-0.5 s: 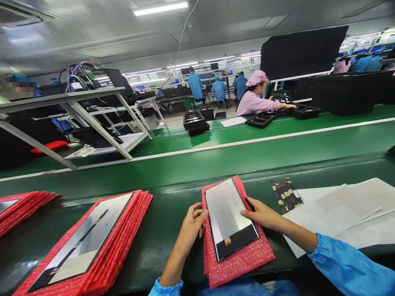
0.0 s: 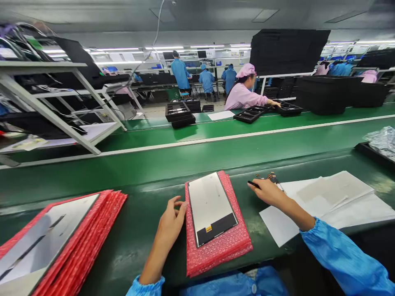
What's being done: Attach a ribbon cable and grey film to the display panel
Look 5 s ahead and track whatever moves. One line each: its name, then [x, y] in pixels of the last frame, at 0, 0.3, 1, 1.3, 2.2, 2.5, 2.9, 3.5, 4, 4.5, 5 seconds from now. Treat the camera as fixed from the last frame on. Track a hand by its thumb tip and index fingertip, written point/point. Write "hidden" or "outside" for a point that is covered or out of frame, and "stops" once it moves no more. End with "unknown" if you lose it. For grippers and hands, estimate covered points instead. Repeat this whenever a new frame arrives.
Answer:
black tweezers: [254, 184] [280, 208] [267, 193] [265, 185] [261, 185] [244, 194] [223, 200] [215, 203] [212, 208] stops
black ribbon cable: hidden hidden hidden [254, 187] [249, 179] [235, 189] [215, 197] [208, 202] stops
right hand: [250, 189]/[252, 190] [275, 212]/[273, 207] [265, 198]/[269, 199] [260, 194]/[264, 195] [253, 194]/[258, 195] [232, 207]/[238, 207] [213, 213]/[216, 216] [207, 217]/[212, 220] [204, 221]/[210, 224] [206, 222]/[211, 224] [205, 222]/[208, 227]

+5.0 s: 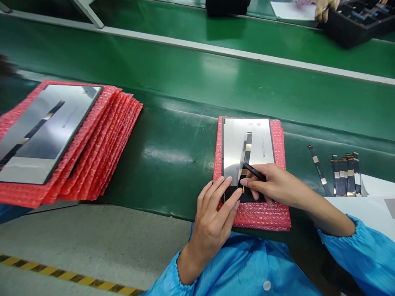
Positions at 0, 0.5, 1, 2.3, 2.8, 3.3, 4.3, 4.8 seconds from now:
black tweezers: [255, 172] [255, 171] [255, 171] [368, 242] outside outside outside outside
white backing sheet: [369, 215] [369, 215] [369, 215] [369, 215] [369, 215] [369, 215] [369, 215] [348, 215]
left hand: [235, 205]/[241, 191] [234, 205]/[243, 191] [242, 214]/[243, 196] [239, 211]/[250, 196] [286, 222]/[319, 214] [386, 264]/outside outside outside
right hand: [243, 183]/[243, 188] [244, 179]/[245, 186] [244, 180]/[248, 187] [363, 234]/[343, 240] outside outside outside outside

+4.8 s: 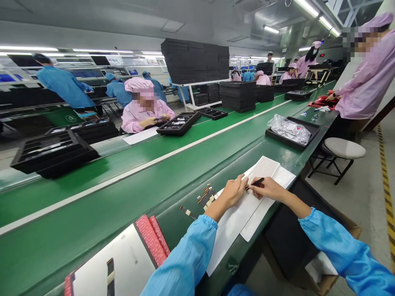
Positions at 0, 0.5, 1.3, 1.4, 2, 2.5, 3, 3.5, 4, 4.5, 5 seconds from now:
black tweezers: [256, 183] [288, 238] [211, 268] [208, 266] [179, 252] [180, 257] stops
grey film piece: [249, 188] [240, 251] outside outside outside outside outside stops
white backing sheet: [232, 220] [242, 224] [246, 211] stops
left hand: [249, 182]/[249, 179] [243, 178]/[243, 180] outside outside outside outside outside outside outside outside outside
right hand: [251, 189]/[251, 191] [271, 243]/[263, 240] [197, 288]/outside [194, 285]/[189, 294] [170, 265]/[169, 274] [170, 270]/[169, 278] stops

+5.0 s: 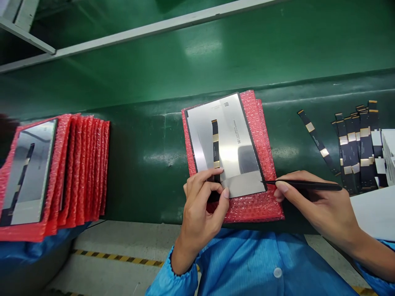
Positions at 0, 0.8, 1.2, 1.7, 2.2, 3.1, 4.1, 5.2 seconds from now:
black tweezers: [304, 185] [303, 185] [305, 182] [298, 188] [290, 182] [278, 191] [282, 199] [298, 181]
grey film piece: [243, 184] [244, 184] [243, 183] [245, 182] [245, 182] [250, 175] [244, 175] [244, 175]
left hand: [226, 191]/[223, 194] [228, 192]/[227, 192] [228, 191]/[231, 182] [229, 191]/[231, 184] [229, 191]/[233, 178] [247, 203]/[255, 188] [236, 216]/[235, 193] [265, 206]/[276, 186]
right hand: [281, 184]/[277, 187] [281, 184]/[276, 185] [285, 182]/[276, 174] [285, 190]/[273, 170] [270, 193]/[264, 173] [273, 196]/[258, 183] [278, 204]/[262, 195] [282, 190]/[276, 171]

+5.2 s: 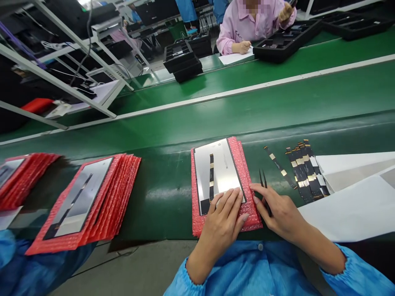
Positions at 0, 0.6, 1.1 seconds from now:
left hand: [246, 216]/[247, 195] [246, 211]/[244, 190] [208, 189]/[207, 181]

